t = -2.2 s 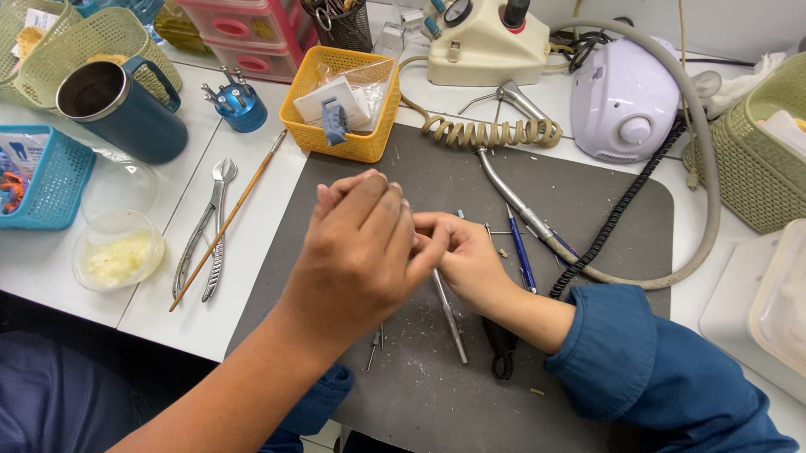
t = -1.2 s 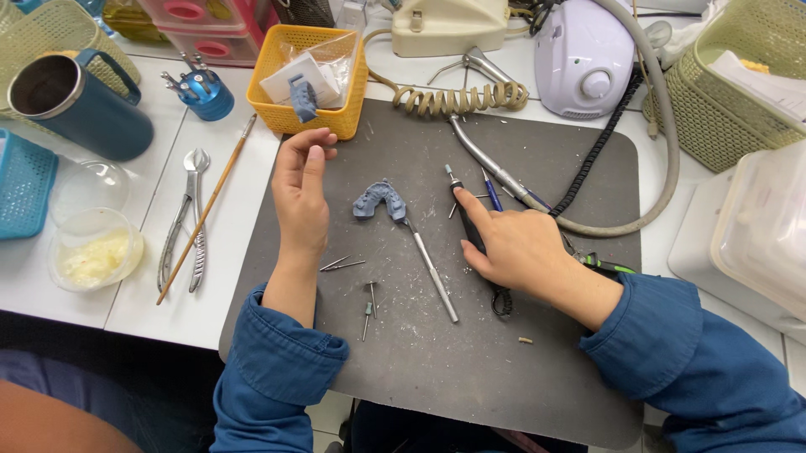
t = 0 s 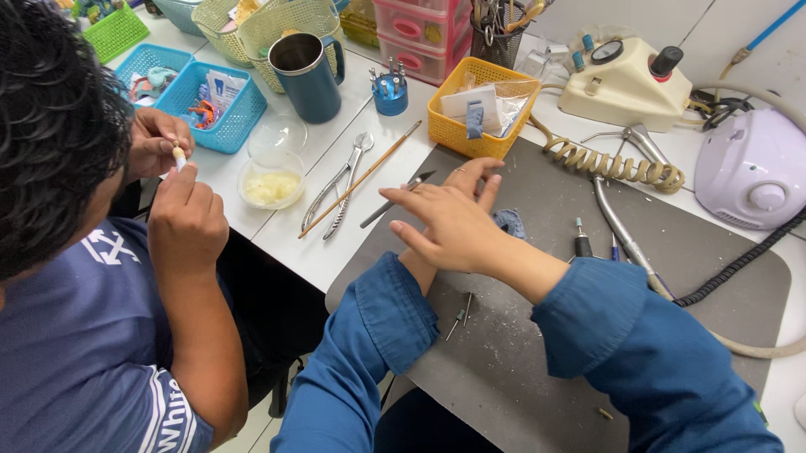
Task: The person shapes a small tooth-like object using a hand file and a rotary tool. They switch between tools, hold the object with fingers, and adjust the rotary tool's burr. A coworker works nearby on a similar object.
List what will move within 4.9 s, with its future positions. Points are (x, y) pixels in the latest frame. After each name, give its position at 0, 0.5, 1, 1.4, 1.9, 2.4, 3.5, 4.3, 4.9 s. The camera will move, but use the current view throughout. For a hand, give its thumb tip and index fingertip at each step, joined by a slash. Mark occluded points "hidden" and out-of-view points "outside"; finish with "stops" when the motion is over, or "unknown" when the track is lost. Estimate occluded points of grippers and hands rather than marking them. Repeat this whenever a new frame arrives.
silver scalpel-like hand tool: (395, 200) (357, 220) (348, 227) stops
left hand: (498, 171)/(495, 149) (507, 183)/(509, 165) (494, 172)/(498, 159) (489, 169)/(493, 159) (489, 171)/(494, 161) (485, 168)/(489, 159) (485, 168)/(488, 158) (485, 164)/(489, 158) (564, 307)/(580, 312)
right hand: (395, 228)/(382, 189) (361, 225)/(352, 207) (522, 292)/(500, 267) (546, 305)/(534, 291) (545, 313)/(534, 301) (545, 315)/(533, 303) (545, 315)/(534, 303) (546, 316)/(536, 304) outside

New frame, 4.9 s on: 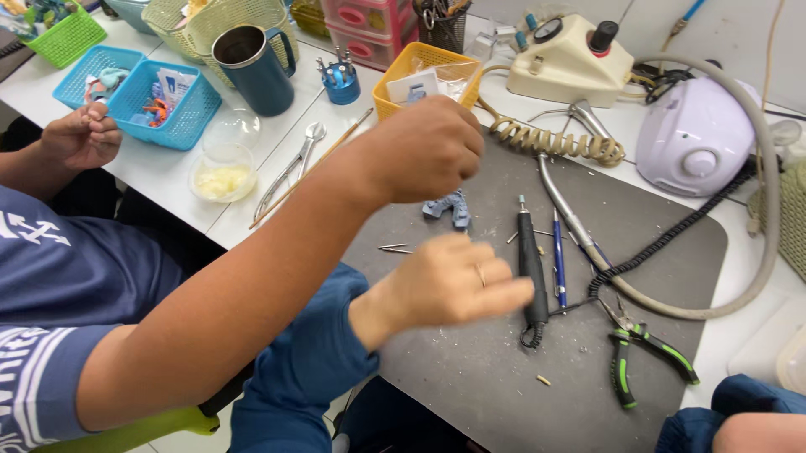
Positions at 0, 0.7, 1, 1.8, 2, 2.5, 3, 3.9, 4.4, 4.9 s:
black rotary handpiece with coiled cord: (531, 267) (531, 267) (531, 267) (531, 267) (531, 267) (531, 267) (531, 267) (531, 267) (595, 284) (651, 390)
burr with pale green cylindrical tip: (521, 200) (521, 200) (521, 200) (521, 200) (521, 200) (521, 200) (521, 200) (521, 200) (590, 203) (614, 303)
left hand: (495, 276)/(508, 279) (529, 405)/(534, 400) (516, 434)/(518, 427) (510, 435)/(520, 425) (501, 434)/(518, 423) (491, 426)/(513, 415) (441, 397)/(476, 411) (487, 321)/(468, 304) (542, 300)/(529, 275) (549, 410)/(532, 402)

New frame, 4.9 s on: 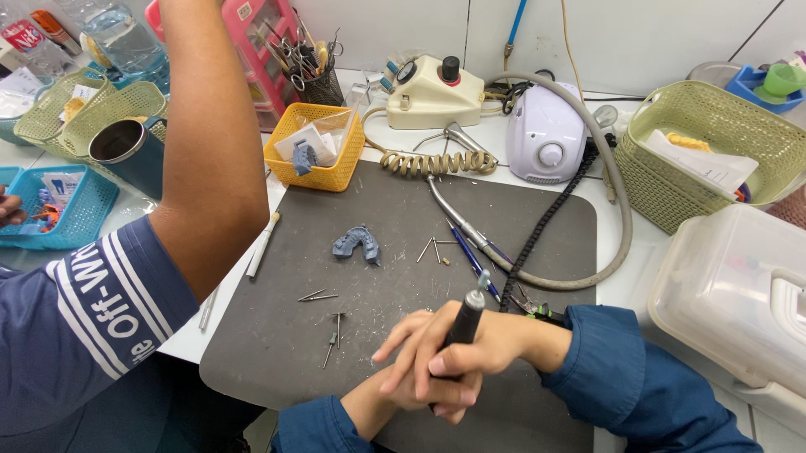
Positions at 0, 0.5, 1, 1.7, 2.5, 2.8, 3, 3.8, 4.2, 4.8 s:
black rotary handpiece with coiled cord: (461, 336) (444, 338) (445, 290) (446, 326) (381, 316) (346, 327) (334, 331) (352, 325) (389, 313) (391, 308)
burr with pale green cylindrical tip: (482, 279) (462, 278) (459, 228) (502, 191) (438, 263) stops
left hand: (471, 392)/(459, 390) (450, 399)/(436, 404) (460, 341)/(449, 349) (458, 358)/(448, 365) (416, 338)/(409, 349) (393, 353)/(387, 362) (382, 362)/(377, 371) (391, 364)/(384, 371) (416, 356)/(405, 360) (416, 350)/(405, 354)
right hand: (434, 366)/(423, 390) (440, 387)/(405, 384) (417, 313)/(423, 333) (512, 181)/(481, 194) (454, 226)/(453, 232) (418, 297)/(412, 281) (422, 380)/(405, 349) (413, 385)/(404, 359) (423, 244)/(426, 239) (423, 201)/(422, 195)

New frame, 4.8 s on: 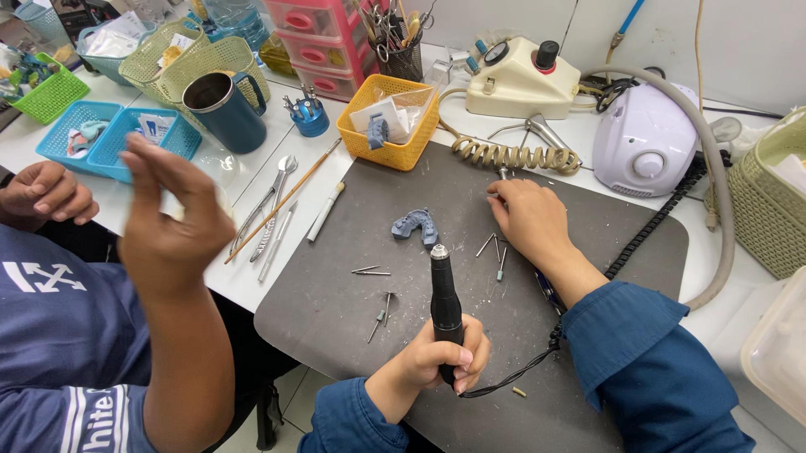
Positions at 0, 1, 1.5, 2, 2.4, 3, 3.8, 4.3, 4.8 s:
black rotary handpiece with coiled cord: (446, 308) (465, 337) (461, 323) (461, 324) (458, 325) (451, 318) (479, 337) (374, 299) (172, 245)
thin needle-like metal burr: hidden (389, 283) (461, 229) (462, 251) (468, 246) (453, 253) (490, 276) (335, 248) (263, 222)
left hand: (466, 358)/(453, 358) (481, 397)/(462, 391) (475, 383)/(459, 383) (324, 243)/(311, 247) (314, 261)/(299, 259) (229, 249)/(227, 245) (302, 269)/(283, 278) (342, 243)/(373, 258) (403, 352)/(356, 302)
right hand: (493, 200)/(494, 194) (403, 283)/(398, 275) (485, 243)/(474, 229) (475, 253)/(461, 248) (478, 247)/(466, 249) (471, 255)/(444, 225) (475, 388)/(402, 393) (475, 255)/(427, 248) (512, 309)/(501, 300)

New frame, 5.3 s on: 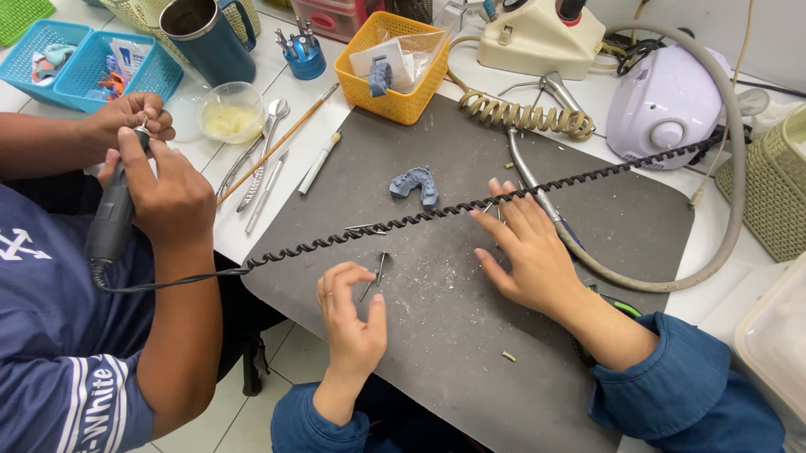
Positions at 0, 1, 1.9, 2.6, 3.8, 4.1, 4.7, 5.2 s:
silver dental handpiece with grey hose: (529, 180) (529, 180) (529, 180) (529, 180) (529, 180) (529, 180) (529, 180) (556, 182)
left hand: (378, 299)/(366, 278) (351, 248)/(352, 223) (354, 250)/(356, 229) (351, 252)/(355, 233) (353, 264)/(339, 224) (353, 267)/(338, 230) (352, 272)/(337, 236) (351, 273)/(336, 237)
right hand: (481, 255)/(475, 213) (476, 261)/(472, 209) (478, 263)/(474, 224) (470, 282)/(457, 255) (629, 211)/(587, 231) (554, 236)/(546, 242) (591, 244)/(572, 226) (594, 236)/(596, 228)

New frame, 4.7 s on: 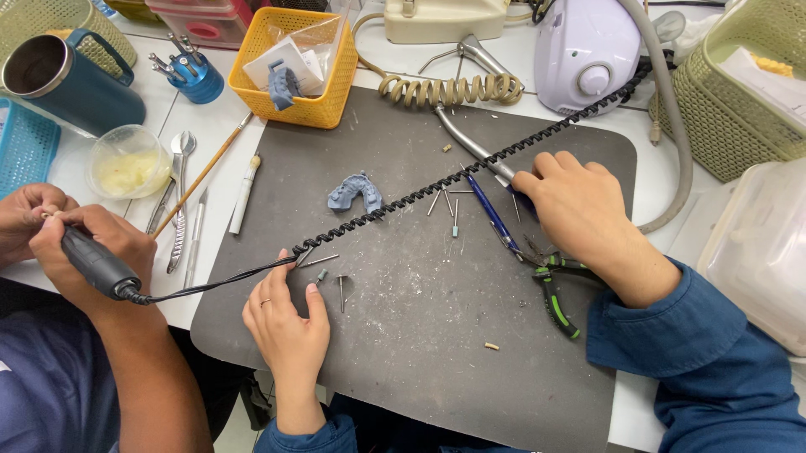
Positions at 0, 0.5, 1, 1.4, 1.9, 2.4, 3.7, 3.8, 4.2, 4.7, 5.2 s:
silver dental handpiece with grey hose: (477, 151) (493, 142) (504, 141) (507, 138) (507, 139) (502, 132) stops
left hand: (312, 289)/(284, 257) (311, 290)/(283, 257) (310, 291)/(286, 262) (311, 292)/(285, 258) (310, 293)/(284, 258) (311, 293)/(283, 258) (310, 294)/(282, 259) (310, 294)/(282, 259) (314, 292)/(288, 260) (312, 292)/(289, 256) (311, 295)/(310, 259)
right hand: (542, 197)/(520, 184) (543, 188)/(544, 180) (525, 204)/(527, 182) (506, 213)/(519, 203) (516, 201)/(525, 193) (509, 213)/(517, 202) (526, 292)/(520, 292) (523, 296)/(519, 295) (488, 272)/(494, 261) (483, 148)/(481, 144) (484, 185)/(481, 182)

